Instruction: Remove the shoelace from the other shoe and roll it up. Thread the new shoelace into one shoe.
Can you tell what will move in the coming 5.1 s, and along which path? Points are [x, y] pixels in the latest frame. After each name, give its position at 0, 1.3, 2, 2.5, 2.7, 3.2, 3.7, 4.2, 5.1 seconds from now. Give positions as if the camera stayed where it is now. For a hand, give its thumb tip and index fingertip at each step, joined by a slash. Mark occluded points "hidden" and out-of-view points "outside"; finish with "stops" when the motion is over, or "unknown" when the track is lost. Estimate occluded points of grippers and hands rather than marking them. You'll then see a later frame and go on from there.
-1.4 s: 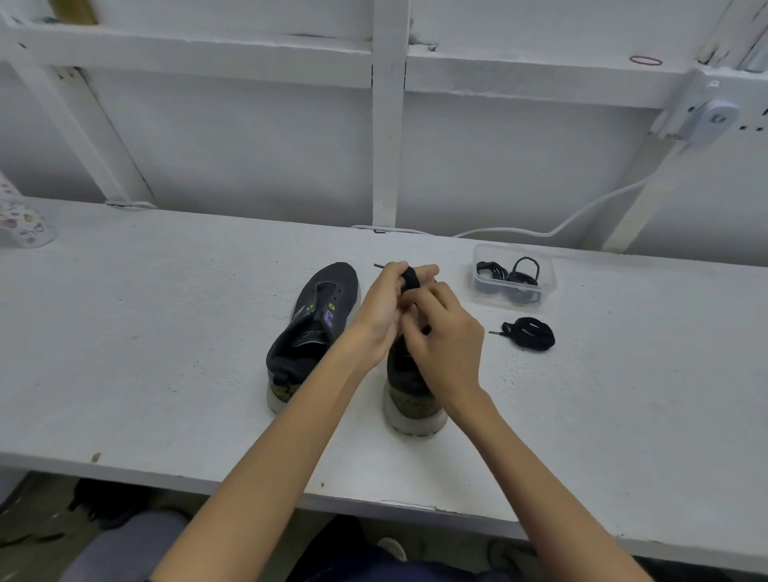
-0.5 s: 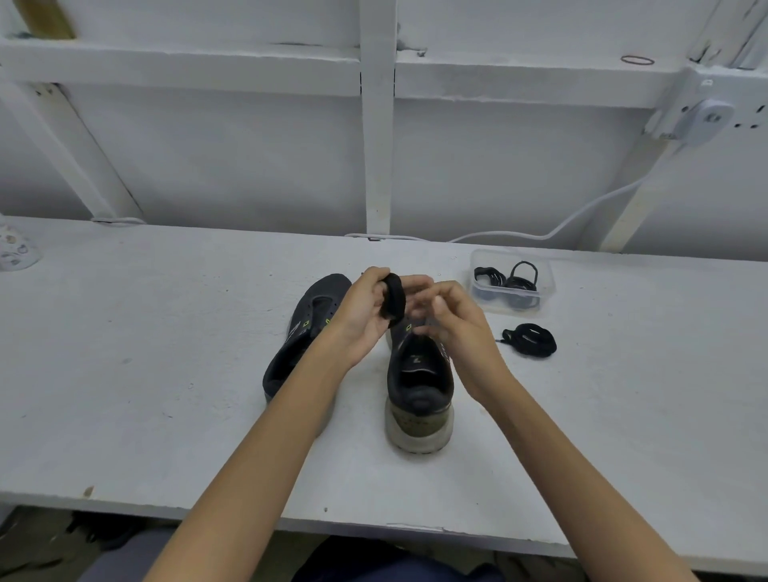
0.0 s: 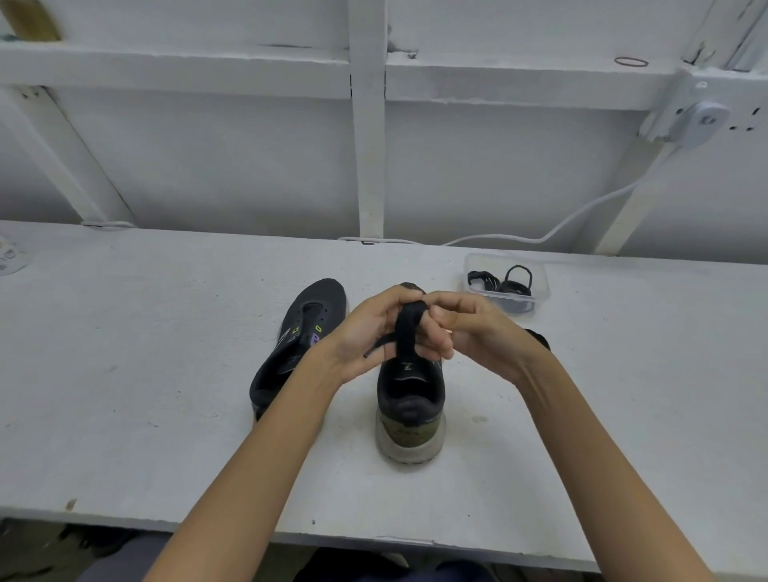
flat black shoelace: [408, 326] [481, 316] [485, 341] stops
flat black shoelace: [539, 340] [539, 340] [557, 346] [566, 344] stops
thin dark round shoelace: [482, 281] [482, 281] [482, 281] [482, 281] [482, 281] [482, 281] [482, 281] [498, 279] [343, 217]
thin dark round shoelace: [516, 286] [516, 286] [516, 286] [516, 286] [516, 286] [516, 286] [516, 286] [508, 286] [393, 249]
left hand: [421, 295]/[445, 338] [470, 306]/[468, 310] [475, 328]/[465, 332] [431, 276]/[425, 266] [396, 313]/[408, 319] [404, 326]/[412, 321] [471, 254]/[486, 249] [481, 270]/[481, 279] [333, 227]/[328, 232]
right hand: [424, 311]/[412, 320] [477, 305]/[481, 317] [548, 343]/[545, 340] [502, 334]/[517, 308] [443, 332]/[446, 314] [435, 338]/[437, 321] [534, 272]/[529, 271] [526, 279]/[523, 273] [408, 245]/[408, 241]

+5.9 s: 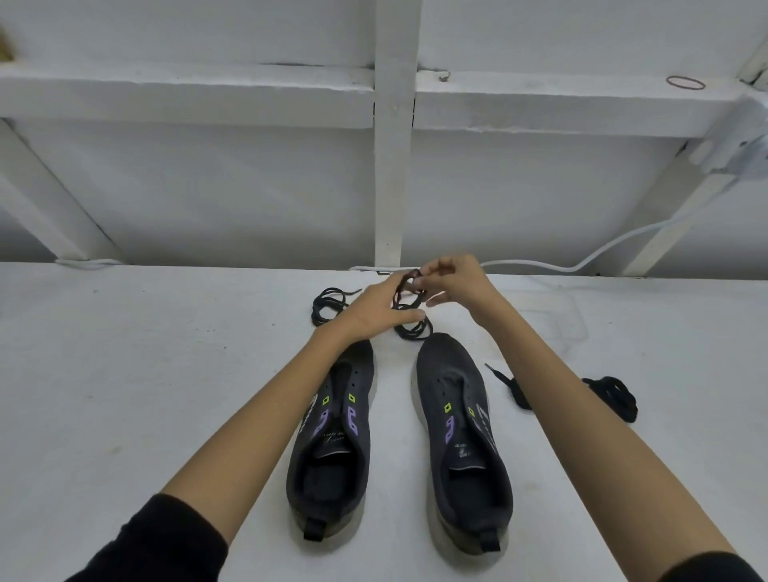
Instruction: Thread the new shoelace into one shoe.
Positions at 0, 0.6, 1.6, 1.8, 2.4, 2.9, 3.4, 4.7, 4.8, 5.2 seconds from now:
thin dark round shoelace: [412, 310] [474, 237] [421, 286] [436, 286] [473, 167] [428, 256] [412, 271] [437, 289] stops
left hand: [422, 311]/[418, 278] [374, 269]/[384, 279] [399, 222]/[412, 237] [440, 251]/[441, 239] [388, 274]/[393, 290] [399, 223]/[413, 226] [349, 230]/[363, 231] [448, 324]/[453, 317] [452, 330]/[462, 318] [442, 318]/[445, 318]
right hand: [418, 286]/[423, 280] [647, 197]/[657, 193] [422, 241]/[414, 270] [423, 216]/[416, 249] [520, 90]/[486, 110] [424, 252]/[446, 265] [427, 312]/[420, 332] [435, 336]/[448, 370] [444, 342]/[448, 371] [437, 339]/[443, 331]

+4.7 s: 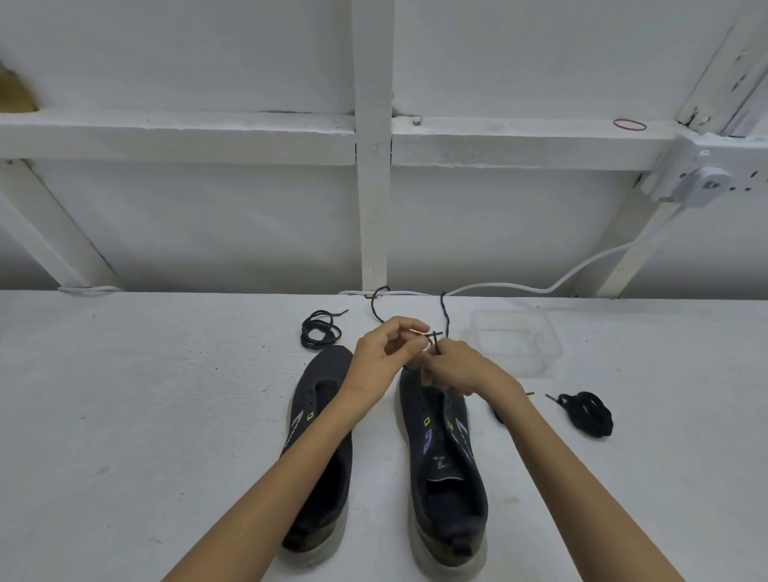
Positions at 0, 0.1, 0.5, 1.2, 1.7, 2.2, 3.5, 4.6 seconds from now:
thin dark round shoelace: [414, 307] [414, 307] [413, 308] [414, 339] stops
left hand: [424, 340]/[429, 333] [429, 345]/[437, 333] [419, 334]/[422, 334] [409, 389]/[414, 390] [401, 393]/[406, 390] [402, 392]/[407, 391] [437, 407]/[439, 402] [439, 394]/[442, 386]
right hand: [415, 352]/[427, 385] [423, 359]/[428, 385] [415, 354]/[421, 347] [461, 397]/[463, 403] [454, 390]/[459, 403] [453, 390]/[459, 405] [455, 394]/[459, 412] [446, 397]/[452, 404]

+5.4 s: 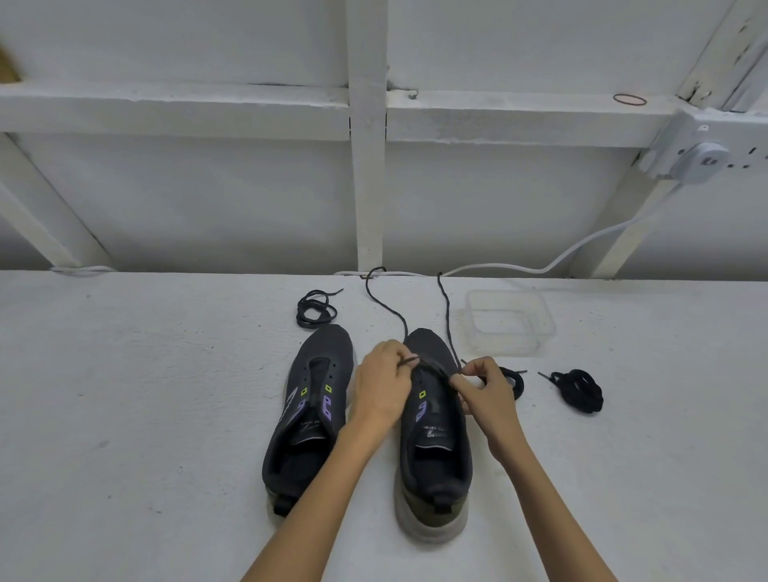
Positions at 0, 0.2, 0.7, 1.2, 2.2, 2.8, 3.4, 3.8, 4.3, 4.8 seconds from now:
thin dark round shoelace: [403, 319] [398, 322] [395, 323] [395, 322] [395, 319] [396, 320] [397, 318] [396, 319] [398, 320] [444, 279]
left hand: [409, 357]/[413, 360] [420, 354]/[415, 357] [399, 345]/[407, 356] [405, 364]/[407, 365] [428, 370]/[411, 361] [417, 373]/[417, 356] [424, 345]/[425, 345] [423, 348]/[426, 346] [446, 365]/[443, 352] [443, 368]/[441, 358]
right hand: [453, 377]/[461, 374] [431, 376]/[427, 351] [434, 374]/[428, 370] [420, 377]/[417, 371] [418, 376]/[418, 375] [452, 354]/[453, 356] [433, 355]/[437, 335] [432, 344]/[431, 336] [434, 342]/[431, 341] [467, 185]/[471, 179]

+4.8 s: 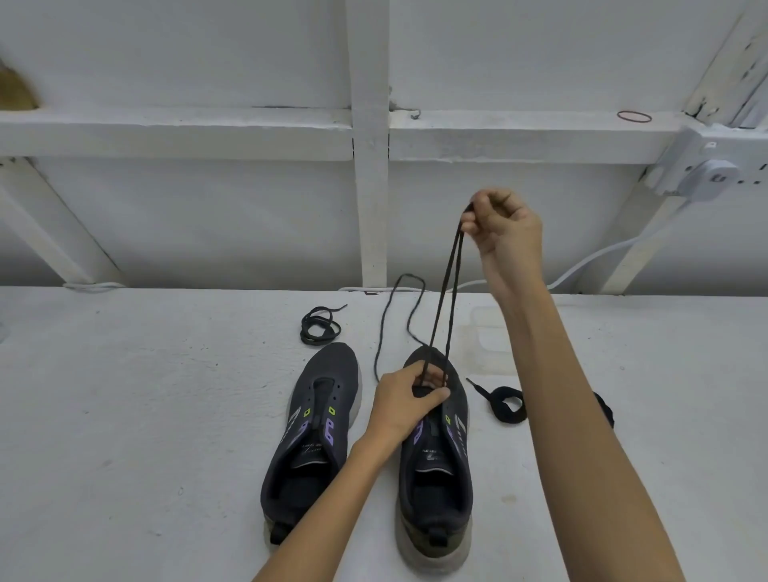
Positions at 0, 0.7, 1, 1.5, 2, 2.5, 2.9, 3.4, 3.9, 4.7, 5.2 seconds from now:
thin dark round shoelace: [446, 300] [422, 325] [430, 296] [430, 324] [452, 308] [443, 335] [447, 338] [443, 313] [436, 290] [432, 341] [443, 386]
left hand: [447, 389]/[445, 378] [444, 380]/[442, 372] [445, 380]/[444, 377] [441, 371]/[441, 378] [437, 373]/[442, 371] [435, 355]/[437, 357] [443, 390]/[418, 352] [457, 406]/[421, 356] [457, 405]/[433, 360] [342, 323]/[340, 307] [304, 367]/[324, 333]
right hand: [469, 206]/[472, 201] [424, 354]/[432, 365] [421, 253]/[427, 261] [454, 340]/[449, 338] [476, 291]/[475, 289] [431, 359]/[434, 363] [423, 368]/[430, 378] [444, 292]/[444, 297] [434, 237]/[436, 242] [503, 325]/[497, 305] [526, 412]/[544, 411]

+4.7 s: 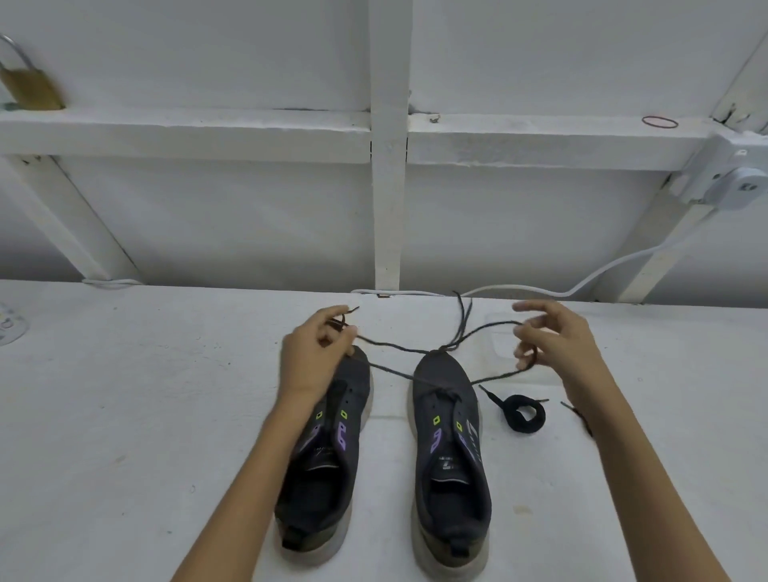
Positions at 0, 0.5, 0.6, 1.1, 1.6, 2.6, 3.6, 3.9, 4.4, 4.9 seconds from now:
thin dark round shoelace: [446, 347] [456, 392] [456, 392] [446, 399] [448, 396] [448, 398] [446, 396] stops
left hand: [356, 326]/[354, 310] [316, 369]/[336, 335] [347, 344]/[367, 318] [432, 340]/[440, 336] [413, 317]/[416, 310] [417, 406]/[426, 404] stops
right hand: [519, 332]/[513, 312] [541, 422]/[559, 422] [516, 367]/[532, 372] [450, 325]/[447, 315] [472, 282]/[462, 265] [472, 419]/[471, 419] [473, 417]/[472, 426] [470, 417]/[475, 427] [460, 411]/[469, 417] [441, 404]/[436, 403]

